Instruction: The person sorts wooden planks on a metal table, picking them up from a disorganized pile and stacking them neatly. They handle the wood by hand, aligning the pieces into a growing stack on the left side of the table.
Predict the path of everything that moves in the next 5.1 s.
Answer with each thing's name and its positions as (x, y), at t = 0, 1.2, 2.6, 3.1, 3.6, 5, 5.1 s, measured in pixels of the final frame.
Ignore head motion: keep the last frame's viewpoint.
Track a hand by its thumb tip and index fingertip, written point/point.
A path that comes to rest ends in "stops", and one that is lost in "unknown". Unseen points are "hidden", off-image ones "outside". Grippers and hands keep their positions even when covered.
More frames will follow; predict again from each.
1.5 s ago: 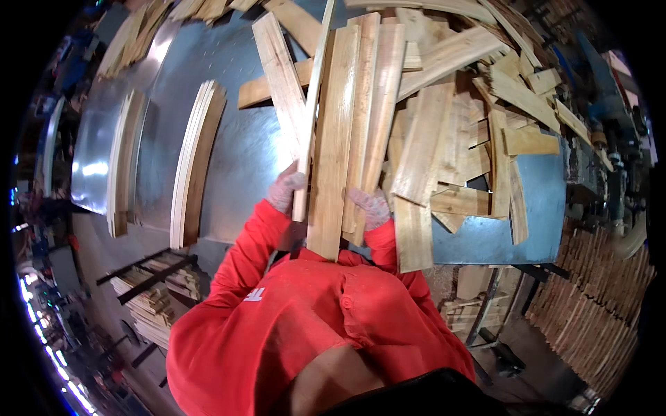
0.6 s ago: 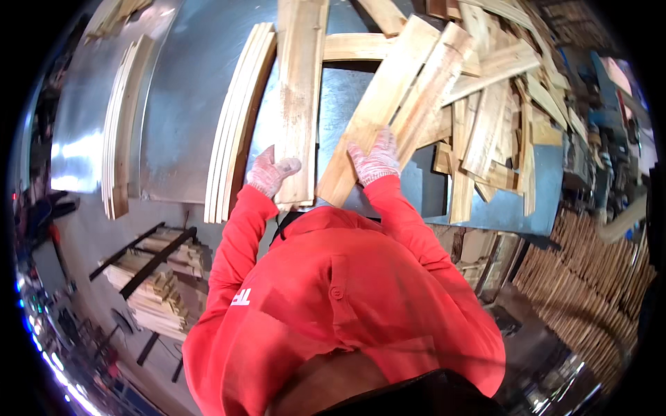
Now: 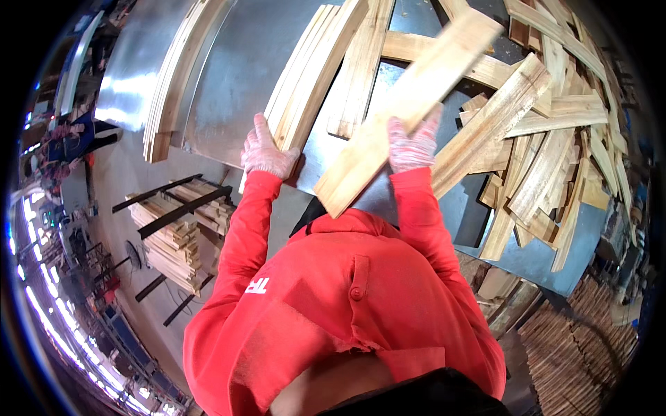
stack of pale planks: (300, 81) (237, 69) (178, 75) stops
wide honey-colored plank: (408, 112) (251, 67) hidden hidden hidden hidden hidden
reddish streaked plank: (491, 125) (491, 125) (491, 125) (491, 125) (491, 125) (524, 123) (515, 118)
pale knotted plank: (361, 68) (361, 68) (392, 58) (386, 53) (386, 53) (392, 68) (384, 60)
tan knotted plank: (459, 9) (459, 9) (459, 9) (459, 9) (455, 7) (397, 110) (386, 111)
pink-toned plank: hidden hidden (463, 58) (371, 67) (252, 62) (244, 79) (244, 79)
left hand: (292, 150)/(253, 116) (215, 110)/(213, 107) (383, 109)/(365, 84) (367, 92)/(348, 72) (242, 100)/(223, 100) (401, 127)/(391, 117) (392, 129)/(382, 118)
right hand: (391, 117)/(441, 105) (221, 119)/(245, 86) (450, 133)/(465, 125) (404, 125)/(416, 108) (453, 32)/(481, 20) (509, 103)/(551, 125) (504, 103)/(543, 119)

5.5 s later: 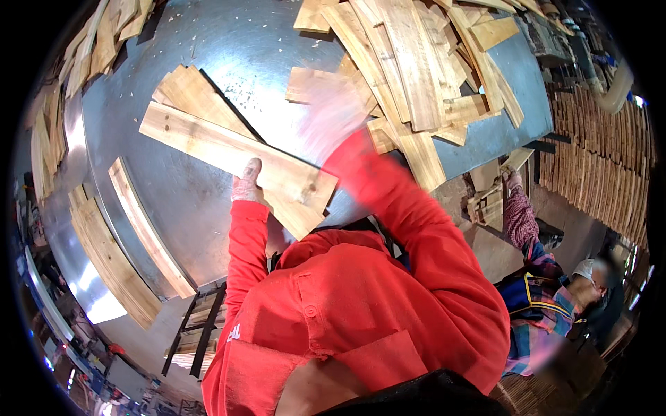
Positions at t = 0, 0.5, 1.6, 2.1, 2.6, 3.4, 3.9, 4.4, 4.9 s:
reddish streaked plank: (237, 154) (198, 170) (201, 175) (177, 178) (174, 162) hidden hidden hidden hidden
tan knotted plank: (224, 120) (193, 136) hidden hidden hidden hidden hidden hidden hidden
light grained plank: (414, 64) (402, 76) (336, 100) (336, 100) (336, 100) hidden hidden hidden hidden
yellowish knotted plank: hidden hidden (253, 86) (221, 91) (190, 148) (214, 172) (231, 164) (239, 183) (236, 116)
broad yellow-edged plank: hidden hidden hidden (261, 6) (256, 17) (195, 118) (197, 102) (179, 128) (268, 58)
left hand: (256, 162)/(251, 156) (215, 178)/(217, 176) (218, 200)/(172, 197) (208, 205)/(165, 208) (217, 206)/(170, 207) (219, 224)/(187, 226) (249, 265)/(261, 257) (238, 277)/(251, 256) (243, 234)/(264, 223)
right hand: (300, 130)/(312, 107) (400, 100)/(418, 56) (234, 105)/(276, 66) (256, 138)/(260, 108) (287, 21)/outside (184, 98)/(203, 63) (148, 64)/(155, 66) (150, 87)/(160, 86) outside

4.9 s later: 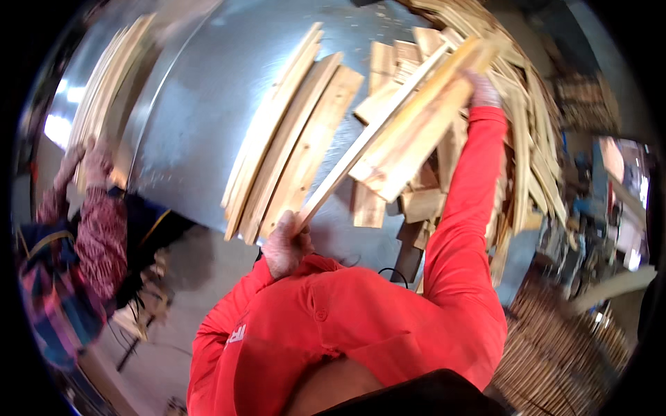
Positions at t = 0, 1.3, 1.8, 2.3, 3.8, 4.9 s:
broad yellow-edged plank: (418, 125) (297, 164) (263, 151) (219, 133) (349, 59) (315, 176)
left hand: (285, 215)/(303, 222) (253, 183)/(218, 152) (224, 169)/(187, 147) (171, 154)/(179, 148) (161, 190)/(149, 183) (317, 168)/(310, 170)
right hand: (455, 62)/(450, 65) (301, 148)/(301, 138) (272, 142)/(262, 138) (213, 138)/(221, 135) (390, 61)/(403, 55) (385, 160)/(408, 144)

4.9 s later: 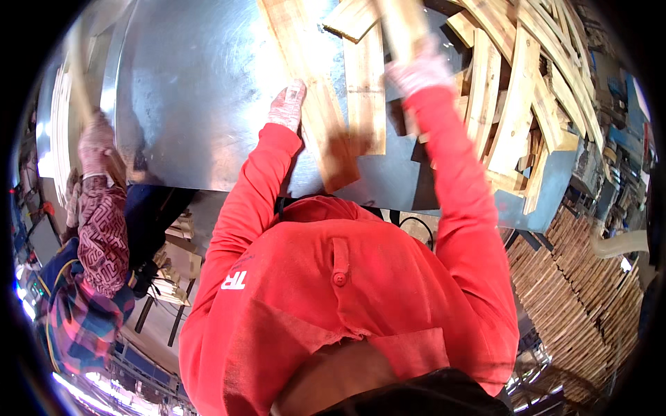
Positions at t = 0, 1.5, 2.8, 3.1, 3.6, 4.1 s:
broad yellow-edged plank: (310, 94) (236, 88) hidden hidden hidden hidden
flat beige plank: (365, 88) (122, 77) (150, 86) (150, 86) hidden hidden
long tan plank: hidden outside (268, 67) (255, 89) (273, 69) (273, 69)
wide cream plank: hidden hidden (542, 40) (573, 52) (374, 73) (278, 76)
bunch of long planks: hidden hidden (550, 77) (550, 77) (550, 77) (485, 26)
left hand: (304, 85)/(301, 88) (147, 153)/(142, 146) (254, 92)/(201, 78) (248, 109)/(199, 88) (350, 86)/(347, 78) (279, 118)/(254, 111)
right hand: (391, 65)/(421, 43) outside (281, 104)/(283, 87) (500, 23)/(519, 28) (450, 88)/(466, 63) (469, 60)/(495, 22)

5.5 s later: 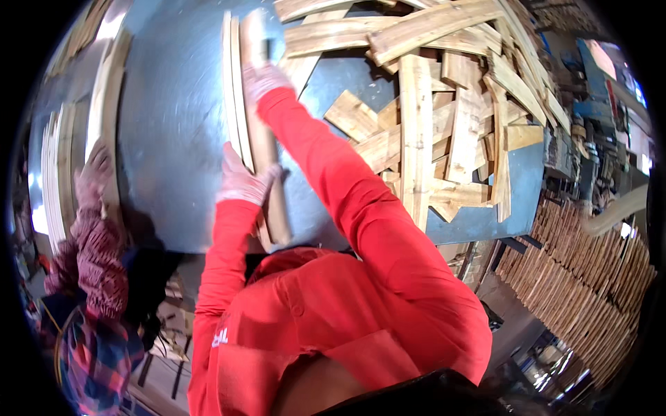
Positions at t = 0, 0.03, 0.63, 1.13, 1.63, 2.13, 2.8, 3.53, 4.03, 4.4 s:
bunch of long planks: (248, 120) (248, 122) (158, 177) (186, 191) stops
brown-streaked plank: (416, 135) (416, 135) (402, 146) (356, 181) (492, 242) (476, 249) hidden hidden hidden hidden
striped golden planks: hidden hidden hidden hidden hidden (342, 144) (371, 159) (365, 184) (256, 175) (298, 164)
reddish-brown plank: hidden hidden hidden hidden hidden hidden hidden hidden (394, 207) (402, 172)
left hand: (266, 163)/(225, 147) (273, 165)/(225, 144) (171, 218)/(144, 204) (329, 185)/(323, 160) (492, 235)/(474, 262) (372, 110)/(353, 92) (367, 131)/(362, 123) (363, 168)/(357, 156) (228, 141)/(223, 139) (268, 141)/(269, 141)
right hand: (254, 75)/(266, 76) (241, 71)/(254, 74) (403, 30)/(435, 41) (420, 218)/(423, 212) (440, 269)/(468, 263) (475, 253)/(470, 256) (482, 206)/(499, 188) (410, 264)/(425, 226) (417, 237)/(431, 203) (458, 270)/(439, 231)

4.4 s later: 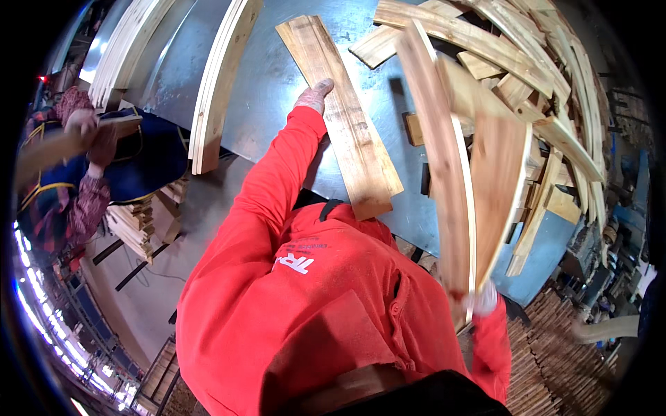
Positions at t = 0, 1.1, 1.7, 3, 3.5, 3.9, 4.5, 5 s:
striped golden planks: (341, 116) (348, 65) (361, 95) (378, 111) (345, 89) (346, 82) (358, 71) (292, 92)
reddish-brown plank: (445, 166) (385, 64) (491, 301) (529, 306) (515, 8) (498, 7) hidden hidden
broad tan plank: hidden hidden hidden hidden (405, 83) (405, 83) (405, 83) (400, 110)
left hand: (323, 79)/(323, 83) (347, 15)/(350, 27) (415, 52)/(408, 43) (389, 80)/(382, 72) (333, 119)/(332, 112) (328, 113)/(328, 106) (368, 81)/(362, 80) (282, 124)/(279, 105)
right hand: (456, 296)/(454, 247) (355, 136)/(394, 122) (469, 314)/(473, 310) (516, 311)/(521, 304) (498, 68)/(487, 32) outside (368, 130)/(411, 99) (368, 128)/(406, 93)

